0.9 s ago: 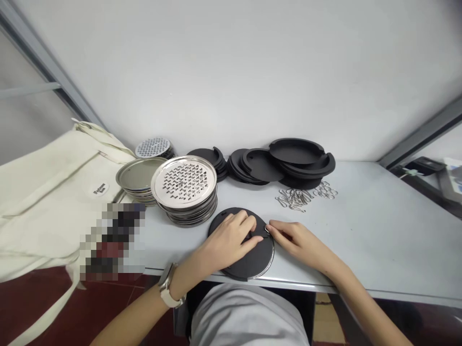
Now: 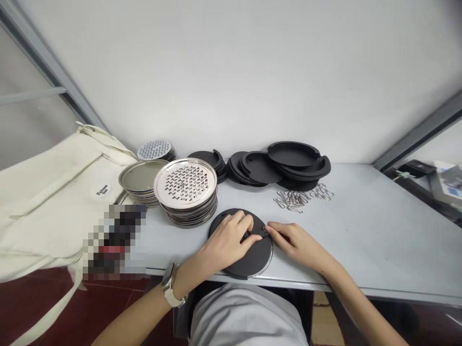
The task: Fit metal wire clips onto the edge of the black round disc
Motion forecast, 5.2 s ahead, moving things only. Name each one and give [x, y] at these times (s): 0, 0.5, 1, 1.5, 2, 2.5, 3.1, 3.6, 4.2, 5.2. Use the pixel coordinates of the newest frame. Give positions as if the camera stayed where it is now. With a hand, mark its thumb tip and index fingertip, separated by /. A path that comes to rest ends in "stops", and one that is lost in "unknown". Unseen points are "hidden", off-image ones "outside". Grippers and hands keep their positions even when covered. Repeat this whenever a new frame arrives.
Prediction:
left hand: [258, 237]/[251, 233] [258, 236]/[252, 233] [259, 236]/[252, 234] [259, 236]/[251, 233] [261, 239]/[255, 235] [263, 240]/[256, 233] [259, 238]/[253, 233] [260, 239]/[253, 233] [260, 238]/[268, 227] [260, 237]/[263, 230]

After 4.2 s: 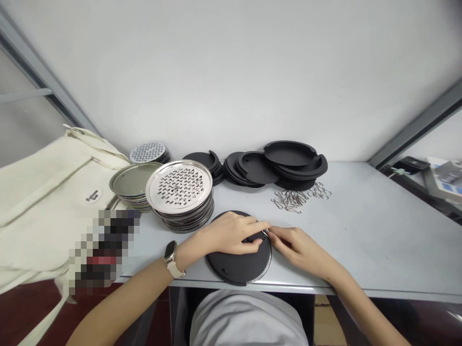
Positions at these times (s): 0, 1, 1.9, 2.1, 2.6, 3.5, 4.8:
left hand: [258, 241]/[267, 230] [259, 241]/[261, 232] [259, 241]/[260, 231] [259, 240]/[259, 231] [259, 241]/[257, 231] [259, 241]/[261, 232] [260, 241]/[252, 235]

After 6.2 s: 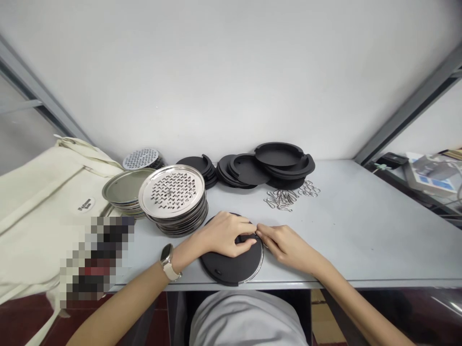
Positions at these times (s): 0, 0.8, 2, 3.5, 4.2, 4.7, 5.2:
metal wire clip: [258, 232] [257, 230] [258, 222] stops
left hand: [253, 242]/[244, 239] [253, 240]/[245, 237] [251, 237]/[244, 232] [251, 234]/[243, 231] [251, 232]/[255, 218] [252, 232]/[252, 224] [252, 233]/[259, 224]
right hand: [261, 235]/[265, 245] [262, 234]/[269, 246] [262, 227]/[267, 235] [262, 226]/[270, 240] [258, 224]/[268, 237] [260, 227]/[263, 236] [259, 226]/[261, 240]

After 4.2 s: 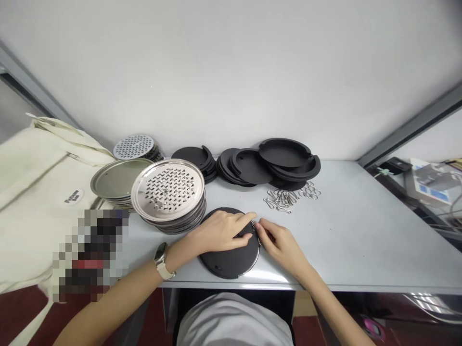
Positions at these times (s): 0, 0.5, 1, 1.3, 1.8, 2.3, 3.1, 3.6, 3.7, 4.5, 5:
left hand: [249, 234]/[254, 220] [249, 234]/[250, 226] [249, 236]/[257, 226] [249, 236]/[256, 227] [250, 237]/[260, 226] [250, 238]/[259, 225] [250, 238]/[266, 214] [252, 239]/[269, 217] [251, 239]/[269, 219] stops
right hand: [257, 226]/[265, 239] [258, 229]/[260, 238] [257, 228]/[258, 241] [258, 229]/[258, 243] [257, 229]/[259, 243] [257, 227]/[261, 246] [256, 230]/[256, 246] [257, 229]/[257, 246] [257, 229]/[257, 246] [257, 230]/[258, 247] [257, 231]/[260, 248]

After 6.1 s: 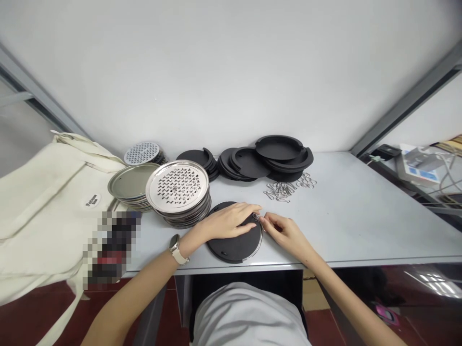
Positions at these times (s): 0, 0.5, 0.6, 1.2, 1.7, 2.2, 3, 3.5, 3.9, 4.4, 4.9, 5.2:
right hand: [262, 219]/[271, 233] [263, 226]/[269, 234] [264, 227]/[268, 234] [260, 223]/[269, 238] [261, 221]/[266, 237] stops

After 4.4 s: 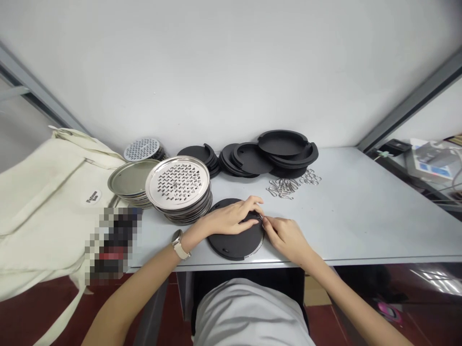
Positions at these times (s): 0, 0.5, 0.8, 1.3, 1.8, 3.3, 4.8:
right hand: [263, 218]/[264, 232] [263, 218]/[265, 233] [263, 219]/[265, 233] [263, 219]/[267, 234] [262, 221]/[269, 235] [264, 217]/[262, 226] [264, 217]/[266, 222]

